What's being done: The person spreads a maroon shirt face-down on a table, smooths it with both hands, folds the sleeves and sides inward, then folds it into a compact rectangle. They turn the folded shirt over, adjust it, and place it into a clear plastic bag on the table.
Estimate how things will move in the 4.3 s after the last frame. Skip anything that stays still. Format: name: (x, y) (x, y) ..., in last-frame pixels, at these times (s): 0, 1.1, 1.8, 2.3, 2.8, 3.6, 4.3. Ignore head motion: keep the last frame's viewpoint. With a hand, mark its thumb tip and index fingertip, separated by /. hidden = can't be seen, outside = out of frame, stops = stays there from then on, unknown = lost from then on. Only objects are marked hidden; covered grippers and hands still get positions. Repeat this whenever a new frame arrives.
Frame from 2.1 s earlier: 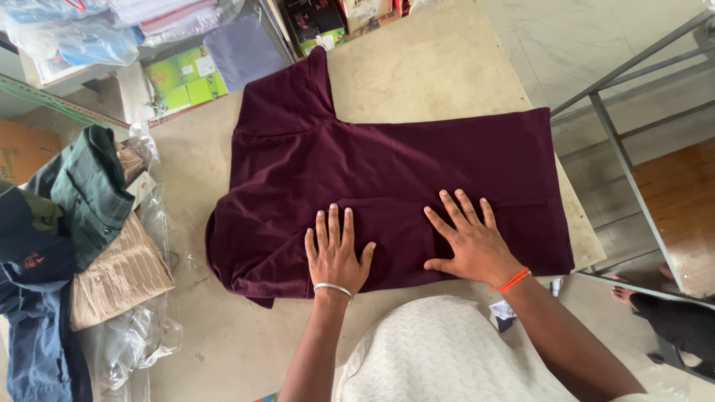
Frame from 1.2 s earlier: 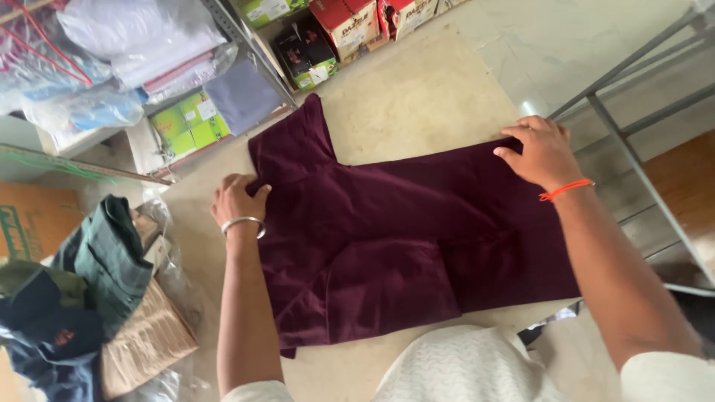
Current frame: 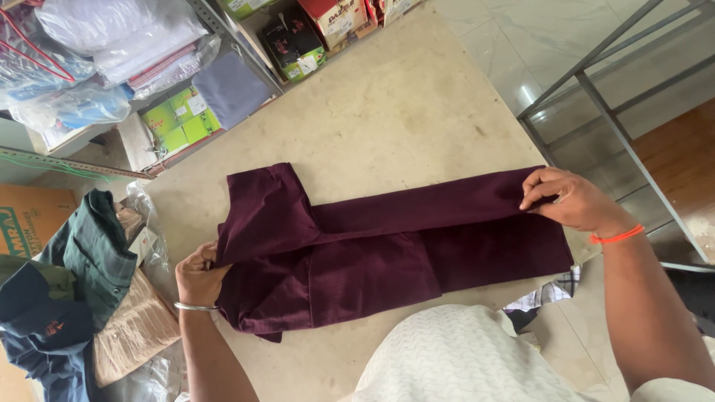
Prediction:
maroon shirt: (385, 251) (383, 247) (380, 245) (381, 246) (378, 245) (383, 233) (379, 233)
left hand: (233, 262)/(224, 261) (250, 287)/(240, 255) (389, 270)/(365, 236) (388, 271)/(365, 237) (342, 262)/(320, 227) (291, 183)/(281, 170) (220, 167)/(206, 166)
right hand: (537, 210)/(528, 205) (544, 226)/(536, 216) (538, 202)/(547, 190) (543, 208)/(560, 183) (521, 225)/(528, 211) (492, 110)/(495, 110) (495, 104)/(499, 105)

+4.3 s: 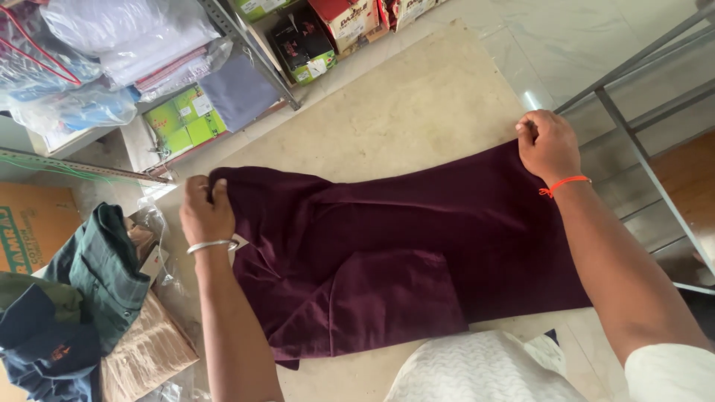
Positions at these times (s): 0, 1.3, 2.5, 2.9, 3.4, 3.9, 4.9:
maroon shirt: (397, 255) (417, 238) (417, 250) (415, 247) (409, 247) stops
left hand: (231, 185)/(216, 183) (403, 290)/(395, 282) (265, 259)/(257, 252) (255, 244)/(251, 246) (325, 250)/(307, 227) (361, 259)/(337, 225) (353, 218)/(349, 202)
right hand: (522, 124)/(526, 125) (413, 260)/(401, 245) (464, 207)/(476, 169) (461, 214)/(469, 174) (459, 204)/(463, 172) (406, 235)/(406, 198) (505, 170)/(505, 162)

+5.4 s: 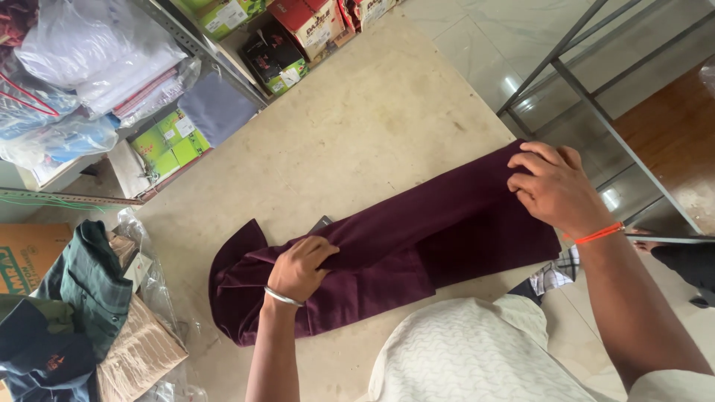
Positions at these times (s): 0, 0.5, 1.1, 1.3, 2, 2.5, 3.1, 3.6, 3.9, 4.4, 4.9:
maroon shirt: (385, 246) (386, 249) (384, 250) (380, 250) (381, 246) (380, 247) (370, 215) (363, 206) stops
left hand: (324, 265)/(334, 249) (293, 258)/(302, 245) (286, 276)/(288, 264) (287, 276)/(291, 266) (333, 246)/(298, 229) (286, 252)/(243, 250) (283, 183)/(245, 163) (286, 172)/(252, 146) (345, 206)/(312, 174) (370, 230)/(347, 199) (452, 289)/(453, 270)
right hand: (514, 193)/(512, 195) (524, 197)/(513, 191) (533, 207)/(523, 202) (528, 209)/(518, 204) (457, 203)/(460, 169) (460, 202)/(463, 169) (464, 196)/(475, 163) (471, 214)/(482, 183) (474, 209)/(484, 178) (477, 207)/(486, 176) (528, 189)/(555, 159)

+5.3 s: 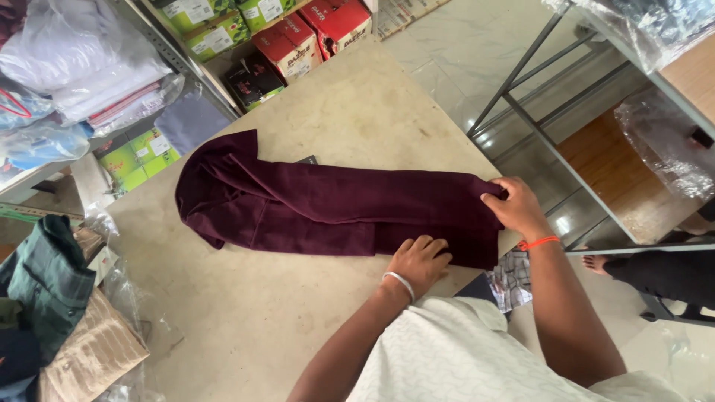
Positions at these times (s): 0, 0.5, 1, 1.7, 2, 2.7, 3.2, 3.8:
maroon shirt: (341, 205) (346, 211) (342, 224) (338, 253) (318, 256) (298, 232) (282, 230) (293, 229)
left hand: (446, 276)/(449, 256) (442, 269)/(445, 263) (400, 279)/(401, 272) (359, 330)/(362, 321) (351, 345)/(353, 336) (315, 293)/(301, 280) (287, 301)/(256, 277) (268, 280)/(255, 267)
right hand: (486, 196)/(493, 182) (494, 214)/(492, 196) (491, 238)/(483, 201) (492, 321)/(475, 288) (458, 316)/(448, 300) (341, 232)/(325, 213) (314, 228)/(299, 216) (328, 221)/(325, 207)

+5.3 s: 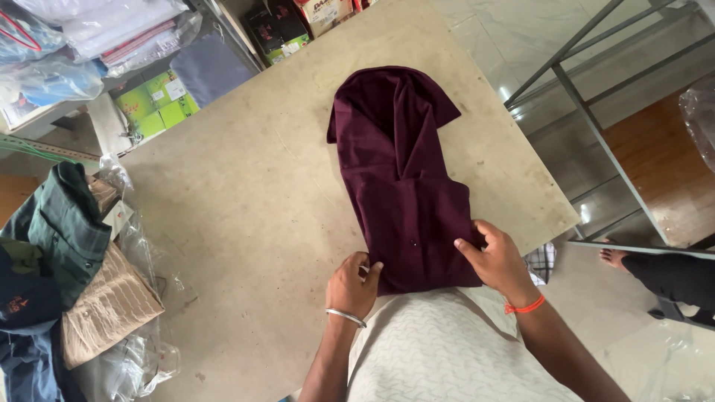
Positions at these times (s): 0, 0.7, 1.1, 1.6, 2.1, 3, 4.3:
maroon shirt: (402, 184) (404, 185) (398, 185) (397, 186) (397, 181) (393, 175) (389, 173)
left hand: (383, 266)/(367, 260) (387, 269)/(379, 249) (378, 266)/(360, 240) (371, 221)/(347, 210) (356, 205)/(358, 208) (413, 208)/(408, 174) (411, 202)/(401, 170)
right hand: (455, 244)/(456, 233) (446, 229)/(440, 217) (437, 226)/(431, 219) (438, 222)/(432, 207) (438, 216)/(433, 202) (415, 271)/(420, 219) (458, 239)/(463, 222)

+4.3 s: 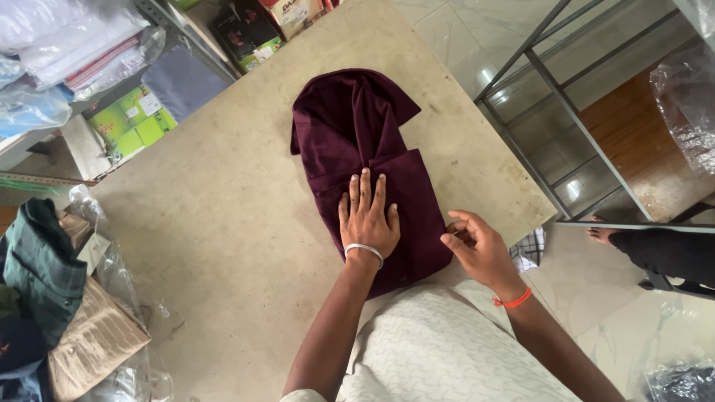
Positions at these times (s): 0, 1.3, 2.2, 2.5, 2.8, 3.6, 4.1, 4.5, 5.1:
maroon shirt: (366, 179) (343, 201) stops
left hand: (391, 206)/(378, 174) (374, 225)/(353, 195) (371, 233)/(350, 202) (370, 234)/(348, 203) (369, 234)/(349, 202) (372, 231)/(354, 199) (373, 233)/(352, 201) (373, 234)/(353, 201) (347, 260)/(338, 226)
right hand: (441, 241)/(445, 222) (416, 253)/(406, 227) (416, 277)/(412, 240) (416, 276)/(422, 235) (412, 281)/(421, 249) (387, 299)/(377, 245) (386, 294)/(378, 248) (386, 293)/(378, 248) (400, 299)/(389, 248)

